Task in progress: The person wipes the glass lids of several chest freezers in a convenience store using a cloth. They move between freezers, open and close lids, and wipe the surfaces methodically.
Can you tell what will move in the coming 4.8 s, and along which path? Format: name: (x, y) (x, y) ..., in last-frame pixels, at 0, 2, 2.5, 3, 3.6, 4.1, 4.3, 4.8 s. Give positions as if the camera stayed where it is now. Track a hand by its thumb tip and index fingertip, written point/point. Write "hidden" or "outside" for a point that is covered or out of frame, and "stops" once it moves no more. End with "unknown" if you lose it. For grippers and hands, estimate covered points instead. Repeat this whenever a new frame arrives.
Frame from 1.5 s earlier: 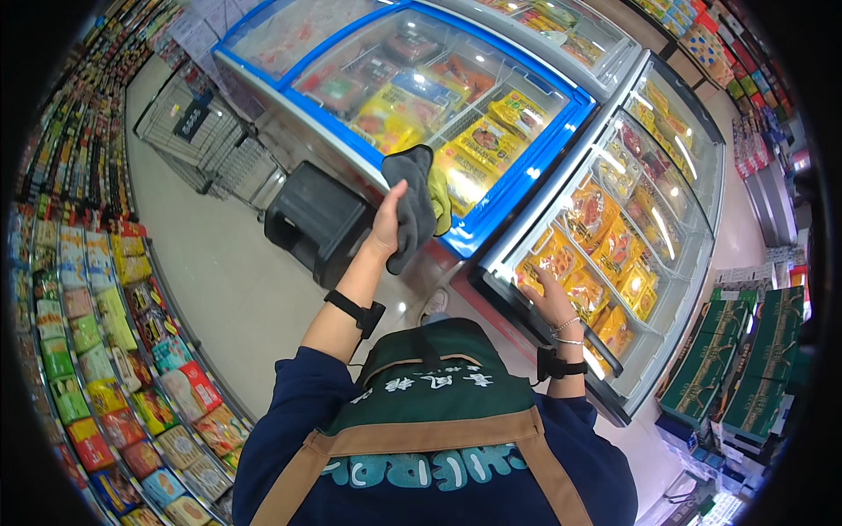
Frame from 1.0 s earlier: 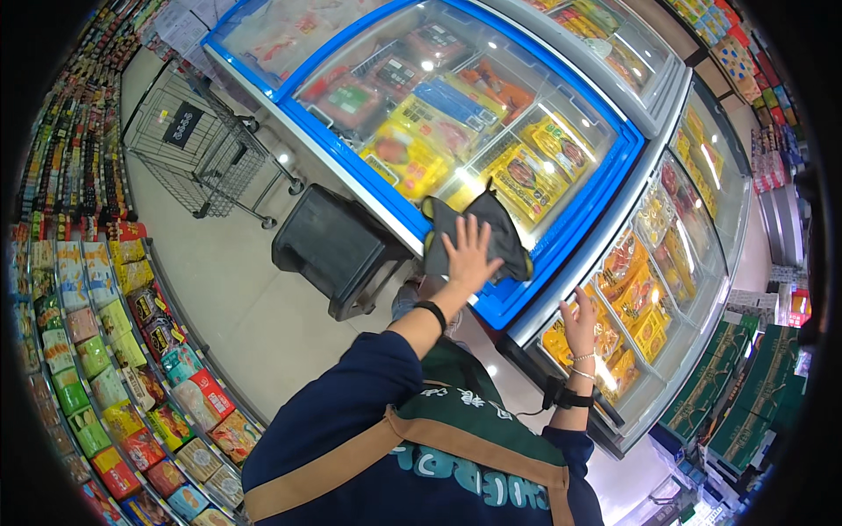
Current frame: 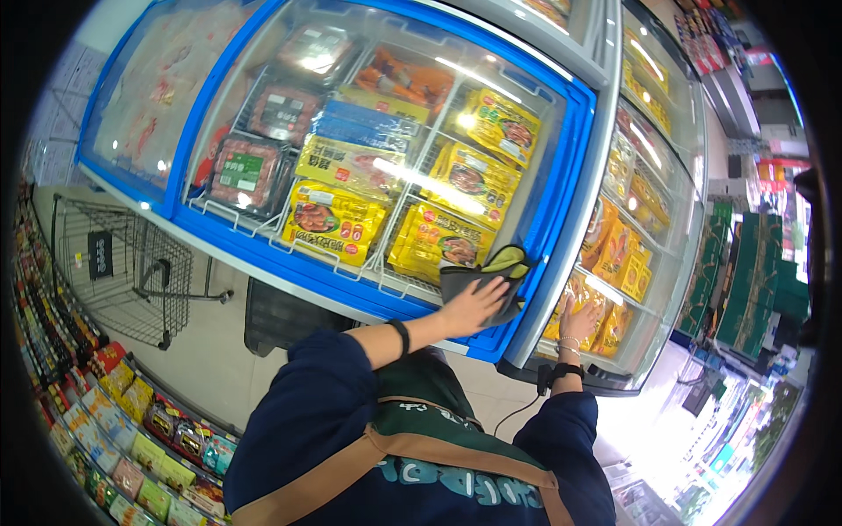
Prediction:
gray and yellow-green cloth: (485, 285) (461, 315) (486, 284) (387, 234) (496, 164) (364, 46) (245, 140) (247, 83)
left hand: (480, 318)/(500, 294) (463, 350)/(483, 334) (473, 252)/(463, 217) (391, 257)/(388, 222) (509, 199)/(514, 173) (388, 55)/(374, 38) (266, 147)/(249, 128) (259, 70)/(242, 63)
right hand: (569, 297)/(593, 302) (570, 269)/(593, 269) (570, 267)/(593, 267) (572, 269)/(594, 269) (578, 280)/(601, 278) (581, 285)/(604, 283) unknown

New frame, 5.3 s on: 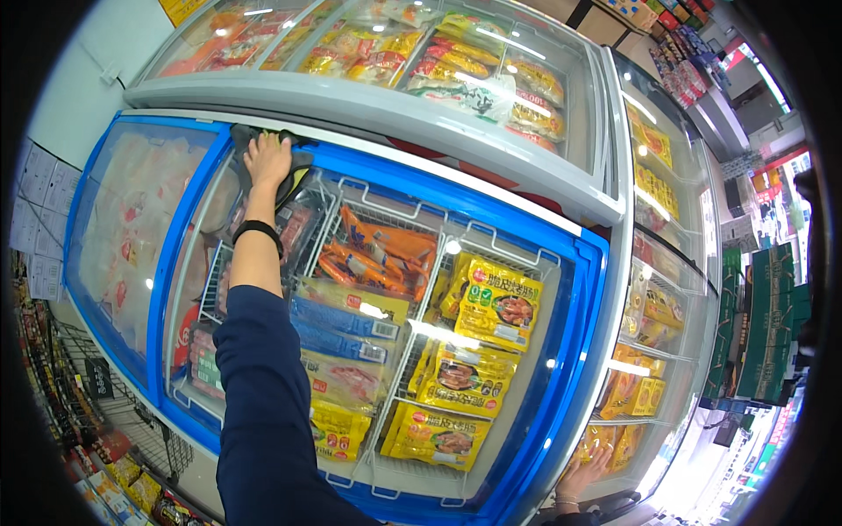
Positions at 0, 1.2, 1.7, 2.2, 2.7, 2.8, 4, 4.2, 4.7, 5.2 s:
gray and yellow-green cloth: (271, 160) (266, 232) (551, 272) (512, 422) (443, 503) (387, 497) outside hidden (180, 523) (152, 471)
wire shopping cart: (125, 414) (125, 414) (125, 414) (125, 414) (125, 414) (125, 414) (125, 414) (125, 414) (120, 399) (116, 389)
left hand: (287, 139)/(272, 132) (284, 209)/(254, 199) (564, 271)/(570, 252) (523, 433)/(528, 413) (452, 512)/(452, 504) (404, 499)/(401, 492) outside outside (175, 509)/(175, 499) (160, 464)/(152, 448)
right hand: (579, 458)/(604, 448) (568, 453)/(596, 443) (568, 453)/(596, 443) (572, 442)/(599, 434) (575, 425)/(601, 413) (556, 439)/(580, 423) (221, 492)/(217, 477) (196, 473)/(195, 459) (197, 409)/(204, 391) (187, 409)/(198, 396)

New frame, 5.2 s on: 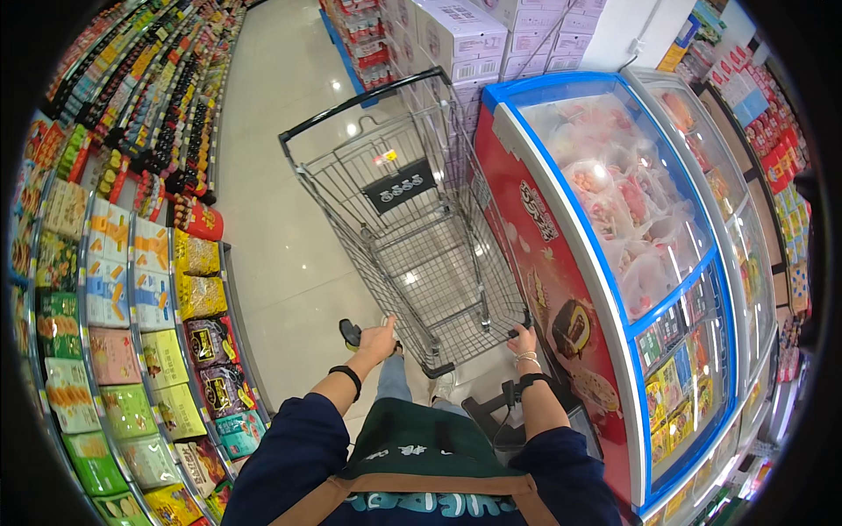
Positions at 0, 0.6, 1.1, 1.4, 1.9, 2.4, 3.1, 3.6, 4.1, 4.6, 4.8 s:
gray and yellow-green cloth: (358, 337) (322, 258) (349, 263) (412, 223) (530, 117) (589, 250) (657, 231) (602, 281) (554, 108) (644, 308) (680, 268)
wire shopping cart: (416, 226) (366, 143) (374, 112) (500, 78) stops
left hand: (389, 340)/(392, 317) (353, 255)/(352, 234) (362, 249)/(358, 234) (430, 190)/(416, 202) (539, 126)/(537, 119) (579, 251)/(589, 257) (658, 250)/(658, 247) (589, 282)/(600, 292) (570, 119)/(560, 116) (641, 320)/(648, 323) (678, 270)/(681, 268)
right hand: (517, 328)/(527, 325) (457, 274)/(460, 258) (435, 244)/(445, 230) (547, 298)/(553, 295) (598, 368)/(597, 369) (628, 319)/(627, 323) (625, 360)/(623, 365) (651, 344)/(653, 346) (648, 301)/(652, 309) (663, 338)/(664, 347) (661, 324)/(666, 335)

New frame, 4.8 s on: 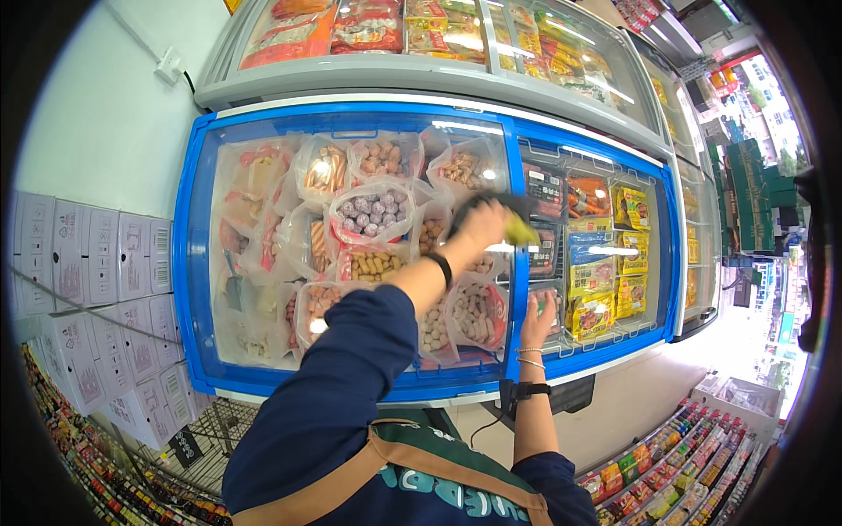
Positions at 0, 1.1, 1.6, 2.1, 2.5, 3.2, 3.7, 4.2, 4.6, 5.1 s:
gray and yellow-green cloth: (495, 220) (404, 127) (491, 168) (415, 255) (222, 138) (205, 300) (243, 358) (410, 405) (250, 437) (236, 319)
left hand: (495, 227)/(495, 217) (434, 128)/(428, 109) (517, 193)/(527, 179) (417, 269)/(434, 245) (235, 133)/(223, 122) (218, 315)/(199, 297) (257, 378)/(251, 372) (391, 407)/(400, 388) (231, 427)/(238, 424) (254, 286)/(250, 289)
right hand: (531, 299)/(546, 291) (497, 294)/(520, 275) (498, 291)/(520, 273) (510, 287)/(529, 270) (516, 289)/(536, 274) (513, 274)/(534, 260) (509, 266)/(528, 252) stops

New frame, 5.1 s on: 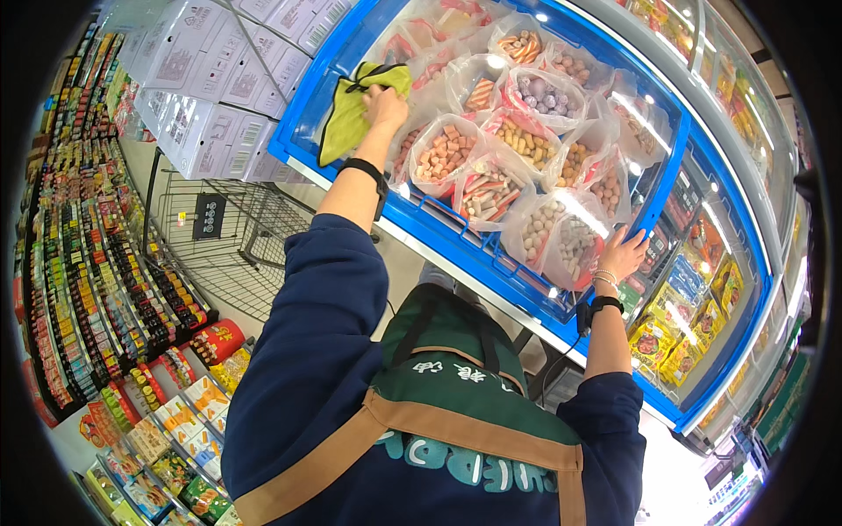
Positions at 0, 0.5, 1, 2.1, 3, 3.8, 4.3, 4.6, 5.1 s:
gray and yellow-green cloth: (359, 109) (286, 296) (353, 151) (320, 109) (340, 114) (383, 137) (379, 124) (377, 112) (381, 117)
blue-framed sliding glass freezer lid: (500, 129) (500, 129) (500, 129) (500, 134) (507, 148) (486, 134) stops
left hand: (399, 91)/(391, 94) (285, 274)/(282, 274) (391, 166)/(375, 149) (327, 102)/(316, 96) (336, 90)/(337, 87) (385, 117)/(393, 127) (372, 99)/(385, 108) (377, 87)/(392, 94) (381, 103)/(396, 108)
right hand: (622, 228)/(643, 230) (619, 230)/(641, 230) (622, 229)/(644, 231) (587, 248)/(617, 245) (562, 237)/(592, 240) unknown

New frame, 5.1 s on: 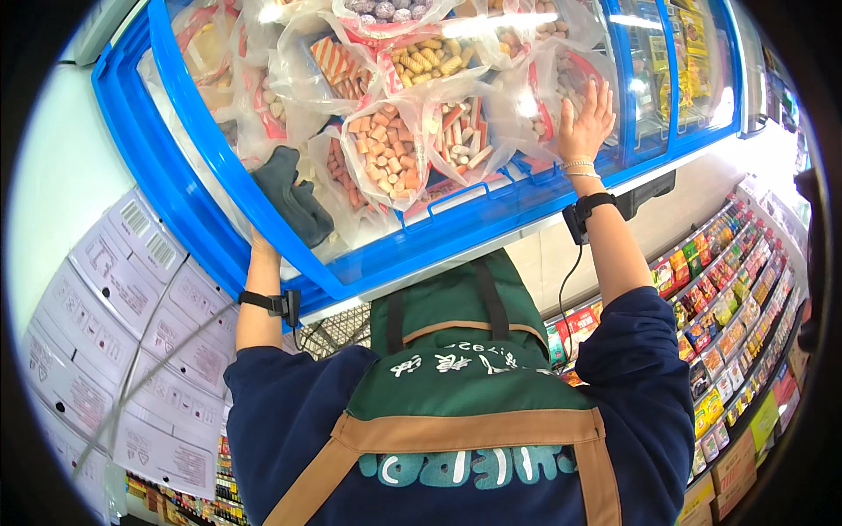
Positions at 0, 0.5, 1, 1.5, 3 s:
gray and yellow-green cloth: (291, 196) (350, 186) (396, 195) (423, 190) (490, 133)
left hand: (275, 192)/(286, 170) (324, 171)/(366, 169) (385, 179)/(416, 190) (414, 178)/(443, 186) (492, 141)/(514, 144)

